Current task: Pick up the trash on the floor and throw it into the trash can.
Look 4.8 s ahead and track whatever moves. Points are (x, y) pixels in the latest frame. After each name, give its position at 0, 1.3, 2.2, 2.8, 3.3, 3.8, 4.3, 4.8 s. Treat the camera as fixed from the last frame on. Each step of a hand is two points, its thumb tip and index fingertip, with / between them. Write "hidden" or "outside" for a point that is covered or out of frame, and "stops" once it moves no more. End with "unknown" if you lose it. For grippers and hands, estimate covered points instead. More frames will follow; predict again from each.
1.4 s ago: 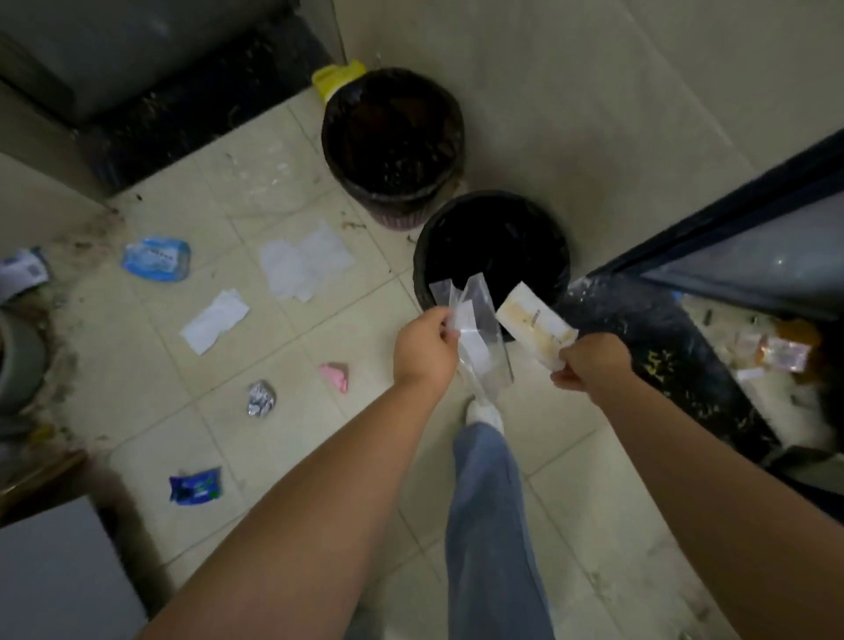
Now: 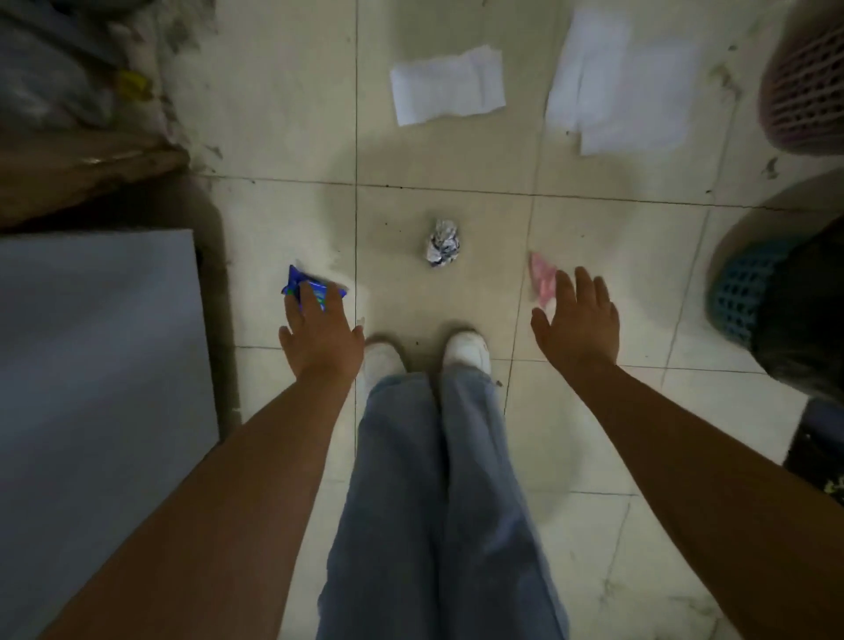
dark blue wrapper: (311, 288) (561, 263) outside hidden hidden hidden hidden hidden
pink paper scrap: (542, 278) (802, 337) outside outside stops
crumpled foil ball: (442, 241) (442, 241) (442, 241) (442, 241) (442, 241) (449, 235) (587, 109) outside
large thin white tissue: (644, 99) (644, 99) (644, 99) (644, 99) (644, 99) (652, 99) (677, 137) outside
left hand: (357, 322)/(324, 279) (498, 375)/(538, 367) outside outside (492, 210)/(448, 171) (453, 247)/(429, 235) (598, 125)/(559, 103) outside
right hand: (536, 307)/(564, 266) outside/(807, 306) outside outside (678, 121)/(681, 97) (588, 156)/(597, 151) (775, 53)/(761, 43) outside

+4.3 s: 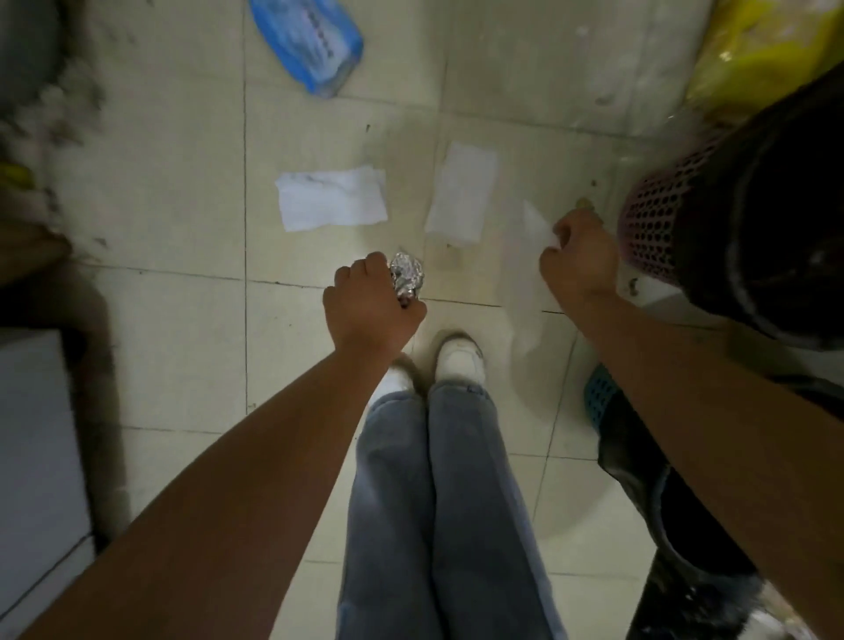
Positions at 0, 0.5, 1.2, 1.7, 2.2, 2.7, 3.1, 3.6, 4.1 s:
crumpled foil ball: (405, 276) outside (843, 514) hidden hidden hidden hidden hidden hidden
large thin white tissue: (527, 271) (811, 450) (701, 432) (701, 432) hidden hidden hidden hidden hidden
narrow thin white tissue: (463, 193) (463, 193) (463, 193) (463, 193) (463, 193) (463, 193) (468, 187) (570, 75) outside
folded white tissue: (331, 198) (331, 198) (331, 198) (331, 198) (331, 198) (331, 198) (343, 208) (426, 140) outside
left hand: (407, 297)/(378, 270) outside (815, 531)/(823, 468) (803, 404)/(817, 292) (288, 107)/outside (347, 203)/(335, 169) (322, 227)/(328, 219) (391, 88)/(419, 75) outside
right hand: (562, 245)/(559, 228) outside (819, 590)/(819, 536) outside (527, 120)/(567, 71) (425, 218)/(451, 199) (444, 211)/(450, 216) (568, 107)/(580, 107) outside

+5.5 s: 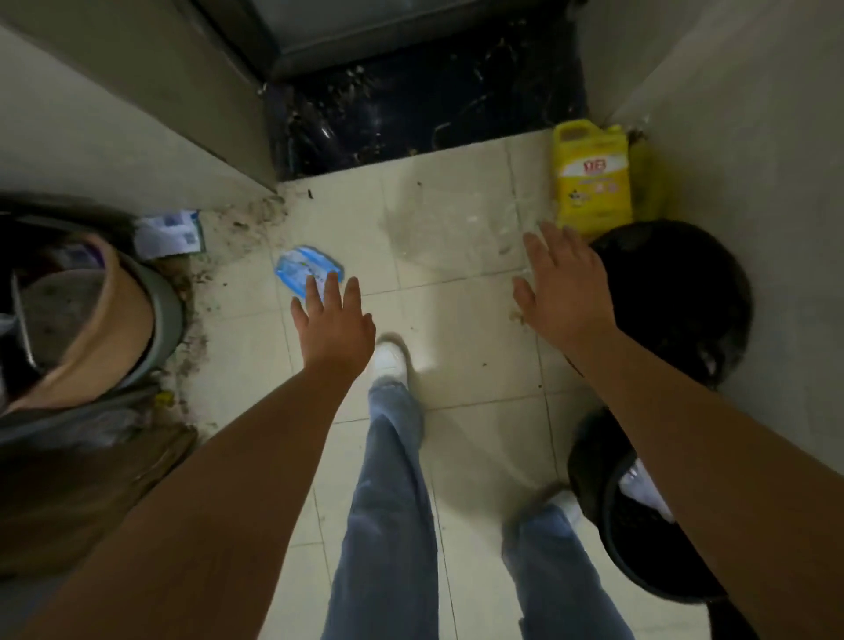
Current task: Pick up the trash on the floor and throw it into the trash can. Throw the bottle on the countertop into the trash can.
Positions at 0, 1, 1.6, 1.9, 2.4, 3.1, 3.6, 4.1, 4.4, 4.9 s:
light blue plastic tissue package: (309, 271) (314, 273) (436, 154) (593, 316) (772, 534) (629, 457) (634, 462) stops
clear plastic film: (462, 231) (457, 244) (507, 228) (669, 375) (813, 615) (657, 500) (688, 503) stops
left hand: (365, 312)/(345, 272) (331, 287)/(329, 287) (408, 183)/(409, 174) (567, 321)/(563, 303) (739, 545)/(743, 520) (614, 479)/(619, 462) (751, 518)/(771, 484) unknown
right hand: (513, 278)/(530, 244) (441, 255)/(444, 260) (530, 240)/(521, 224) (681, 430)/(666, 419) outside/(810, 629) (622, 502)/(625, 482) (812, 560)/(798, 534) unknown

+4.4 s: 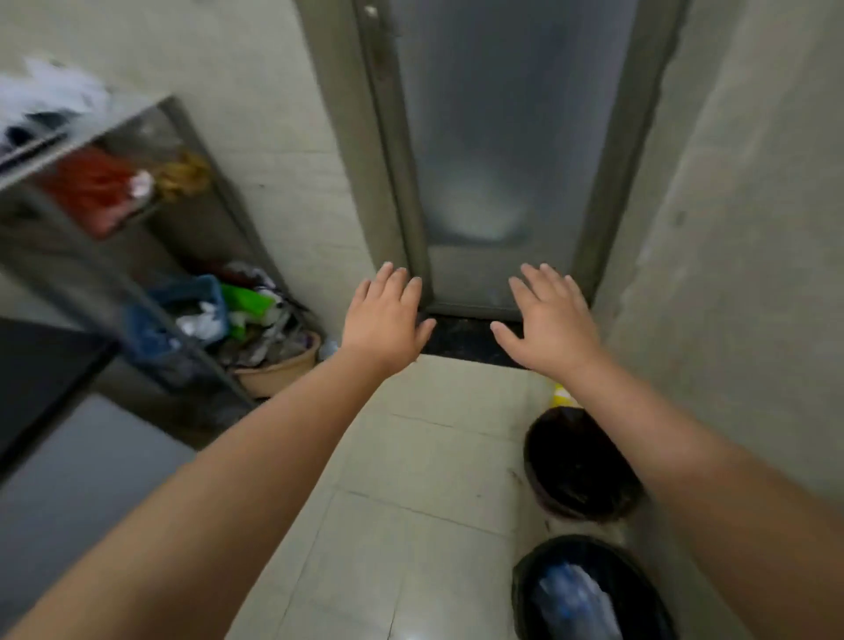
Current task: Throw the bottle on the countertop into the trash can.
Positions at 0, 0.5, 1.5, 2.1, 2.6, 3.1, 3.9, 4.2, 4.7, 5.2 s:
clear bottle with purple cap: hidden outside outside outside outside outside (530, 332) (574, 379) (546, 458) hidden
red and blue labeled bottle: hidden outside outside outside outside outside (565, 362) (605, 398) (572, 483) (567, 485)

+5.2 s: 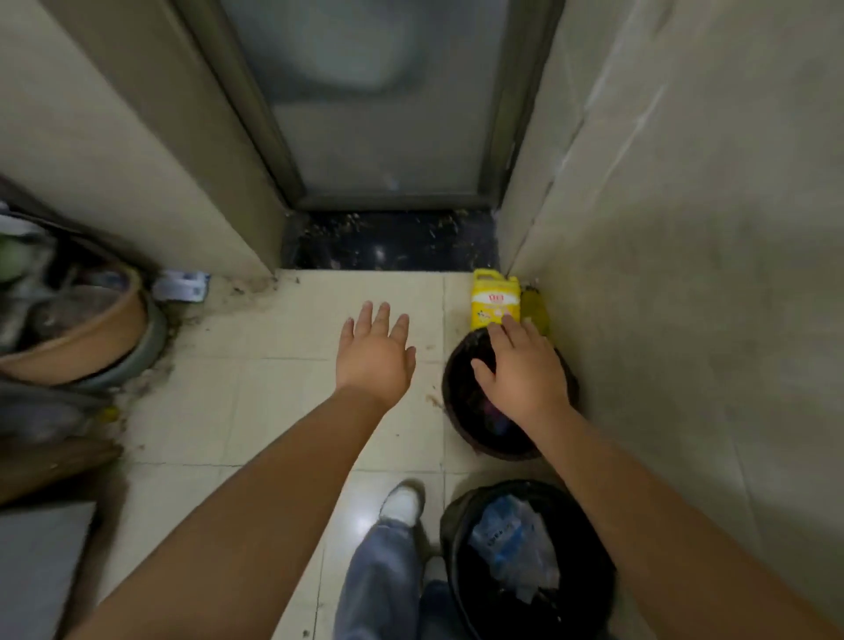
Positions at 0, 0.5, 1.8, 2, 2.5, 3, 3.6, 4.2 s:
clear bottle with white label and cap: hidden hidden hidden hidden hidden hidden outside (506, 395)

